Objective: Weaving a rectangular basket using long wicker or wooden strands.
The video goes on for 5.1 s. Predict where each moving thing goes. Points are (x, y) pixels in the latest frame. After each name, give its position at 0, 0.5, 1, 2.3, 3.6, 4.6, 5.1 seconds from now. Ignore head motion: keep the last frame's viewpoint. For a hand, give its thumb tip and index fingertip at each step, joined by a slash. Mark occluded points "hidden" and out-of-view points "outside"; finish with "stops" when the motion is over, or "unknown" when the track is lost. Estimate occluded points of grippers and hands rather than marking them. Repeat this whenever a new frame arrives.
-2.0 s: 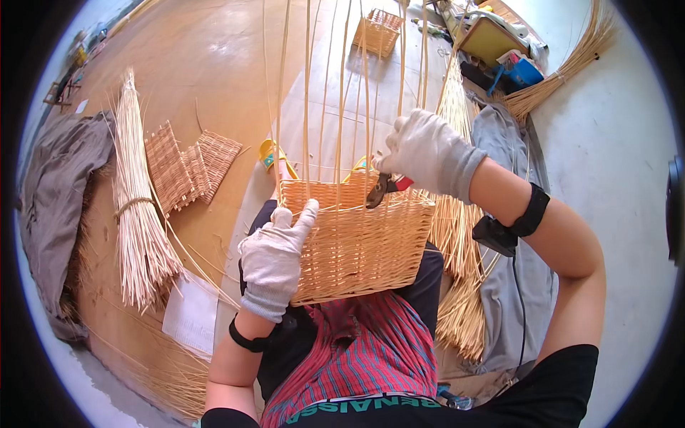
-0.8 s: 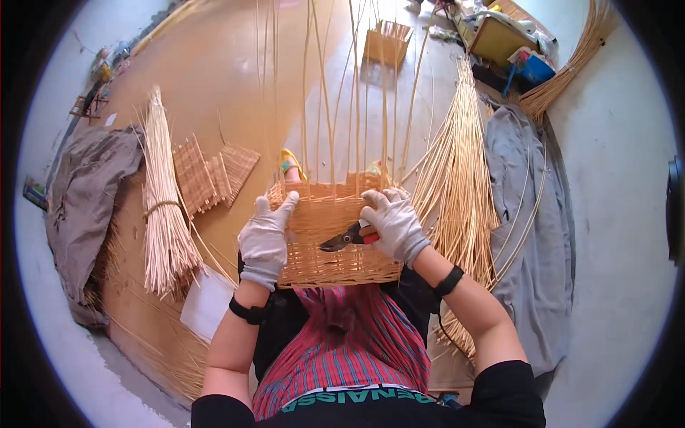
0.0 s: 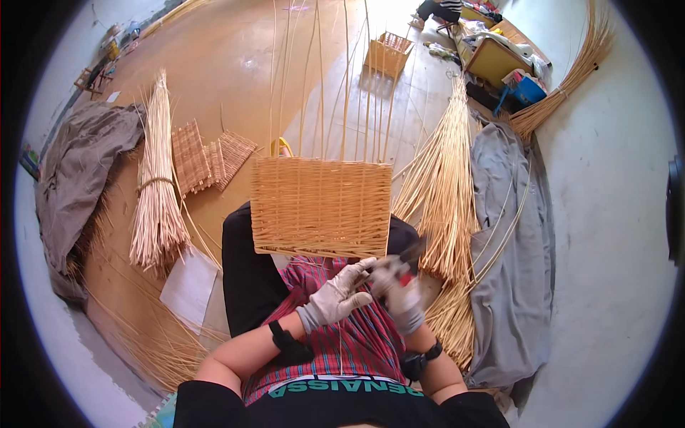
red-handled pruning shears: (409, 264) (438, 253) (438, 253) hidden hidden hidden hidden
blue tape measure: hidden (359, 279) (356, 296) (309, 295) hidden hidden hidden
left hand: (365, 293)/(370, 266) (354, 247)/(364, 255) (358, 268)/(360, 264) (306, 265)/(318, 269) (279, 184)/(271, 164) (384, 225)/(389, 199) (357, 212)/(356, 175)
right hand: (378, 271)/(379, 262) (417, 257)/(416, 255) (419, 256)/(416, 254) (404, 296)/(397, 298) (444, 265)/(445, 261) (367, 263)/(346, 255) (401, 228)/(414, 204)

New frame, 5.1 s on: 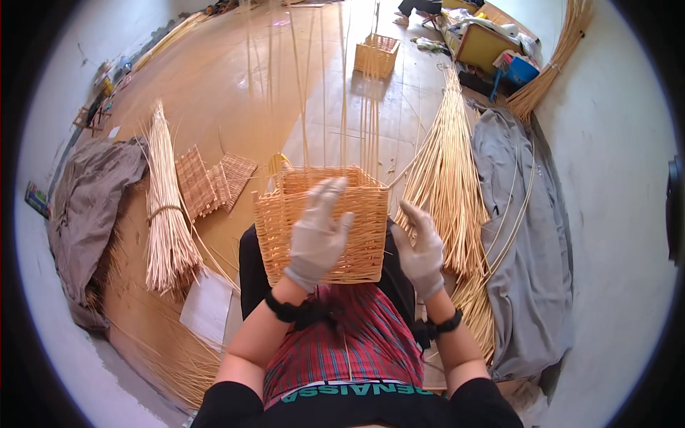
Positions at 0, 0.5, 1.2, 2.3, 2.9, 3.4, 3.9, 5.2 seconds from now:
blue tape measure: hidden hidden hidden (338, 324) (359, 279) (375, 295) (369, 297) (287, 289)
left hand: (350, 219)/(343, 183) (318, 228)/(319, 193) (362, 212)/(365, 181) (353, 302)/(352, 272) (353, 244)/(369, 255) (370, 263)/(380, 264) (370, 264)/(381, 270) (274, 260)/(269, 249)
right hand: (397, 229)/(407, 204) (349, 205)/(360, 187) (371, 207)/(382, 180) (372, 265)/(373, 254) (382, 189)/(383, 177) (382, 165)/(383, 156) (385, 171)/(383, 161) (361, 257)/(384, 223)

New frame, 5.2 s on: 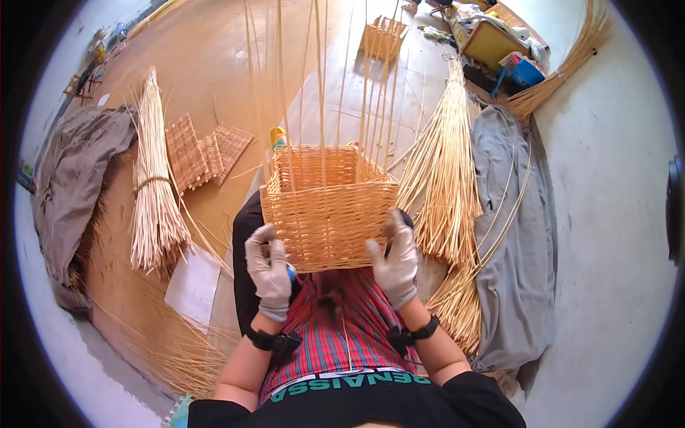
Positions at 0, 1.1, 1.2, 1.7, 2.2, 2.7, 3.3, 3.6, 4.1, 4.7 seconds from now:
pair of thin wicker strands: (201, 235) (201, 235) (195, 231) (191, 220) (202, 208) (202, 189) (196, 198) stops
left hand: (277, 242)/(272, 229) (218, 251)/(209, 248) (222, 258)/(214, 258) (204, 253)/(212, 251) (220, 292)/(214, 287) (242, 207)/(231, 190) (267, 205)/(270, 196) (268, 207)/(272, 196) (282, 203)/(281, 197) (286, 215)/(292, 207)
right hand: (369, 243)/(397, 210) (413, 287)/(412, 286) (418, 288)/(417, 286) (420, 257)/(419, 255) (416, 275)/(415, 271) (395, 312)/(398, 311) (376, 302)/(379, 301) (381, 302)/(384, 300) (390, 282)/(392, 283) (377, 258)/(380, 258)

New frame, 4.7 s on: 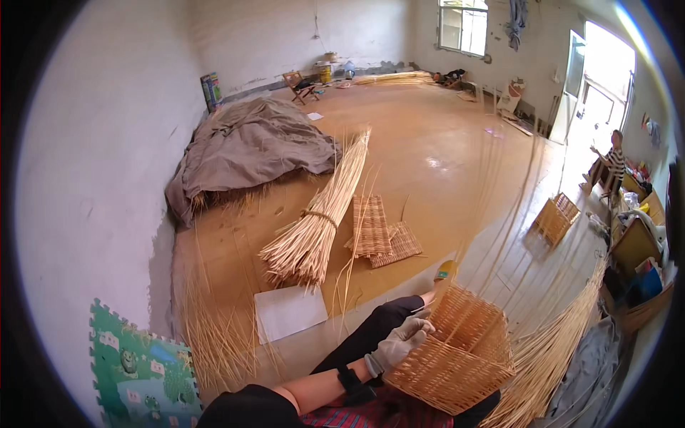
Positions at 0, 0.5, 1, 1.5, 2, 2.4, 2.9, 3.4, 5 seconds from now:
unfinished rectangular wicker basket: (455, 351) (451, 342) (449, 337) (411, 354) (458, 351) (453, 349) (441, 342) (433, 329) (440, 341)
left hand: (425, 332)/(432, 329) (412, 313)/(422, 303) (410, 320)/(423, 309) (408, 318)/(421, 308) (405, 318)/(419, 309) (402, 318)/(417, 308) (407, 325)/(414, 315) (403, 327)/(392, 305) (377, 320)/(385, 310)
right hand: (439, 405)/(440, 408) (487, 422)/(497, 416) (588, 207)/(590, 177) (333, 238)/(286, 180) (636, 229)/(647, 211) (622, 244)/(630, 230) outside outside outside

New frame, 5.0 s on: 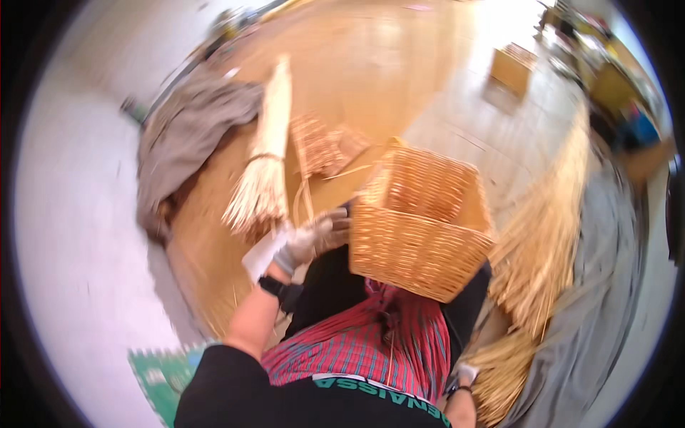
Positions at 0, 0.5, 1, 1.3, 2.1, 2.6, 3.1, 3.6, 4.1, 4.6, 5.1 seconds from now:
unfinished rectangular wicker basket: (420, 225) (444, 222) (444, 222) (438, 225) (421, 224) (420, 223) (418, 223) (403, 217) stops
long thick wicker strand: (616, 273) (616, 273) (616, 273) (616, 273) (616, 273) (616, 273) (616, 273) (616, 273) (616, 273) (566, 350) (570, 356)
left hand: (325, 229)/(332, 216) (284, 231)/(274, 224) (314, 202)/(318, 202) (355, 227)/(358, 219) (353, 225)/(357, 215) (353, 227)/(356, 215) (351, 228)/(356, 216) (332, 216)/(330, 200) (345, 216)/(329, 205) stops
right hand: (462, 365)/(464, 366) (467, 366)/(470, 370) (461, 350)/(464, 354) (455, 343)/(457, 346) (441, 340)/(444, 342) (441, 340)/(444, 341) (441, 342)/(444, 343) (432, 346)/(435, 343) (483, 384)/(489, 383) (469, 361)/(461, 359) (442, 384)/(443, 391)

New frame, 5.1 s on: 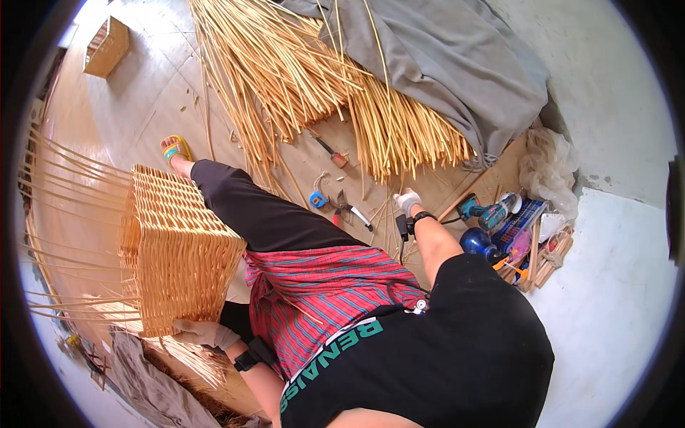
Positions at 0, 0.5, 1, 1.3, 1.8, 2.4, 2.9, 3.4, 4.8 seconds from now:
unfinished rectangular wicker basket: (180, 251) (180, 251) (171, 264) (167, 275) (167, 275) (166, 277) (167, 276) (156, 297) (169, 284)
long thick wicker strand: (383, 64) (378, 62) (255, 180) (157, 361) (168, 352) (159, 262) (168, 353) (193, 352) (198, 341)
left hand: (173, 320)/(173, 325) (173, 318)/(175, 322) (176, 331)/(163, 322) (190, 391)/(180, 354) (151, 356)/(143, 350) (122, 329)/(104, 327) (146, 364)/(134, 367) (164, 356)/(158, 354) (164, 267)/(163, 272)
right hand: (398, 193)/(409, 191) (415, 176)/(410, 178) (239, 355)/(237, 354) (251, 357)/(250, 346) (210, 266)/(228, 265) (153, 293)/(155, 284) (153, 289)/(156, 280) (155, 325)/(135, 310) (161, 236)/(155, 231)

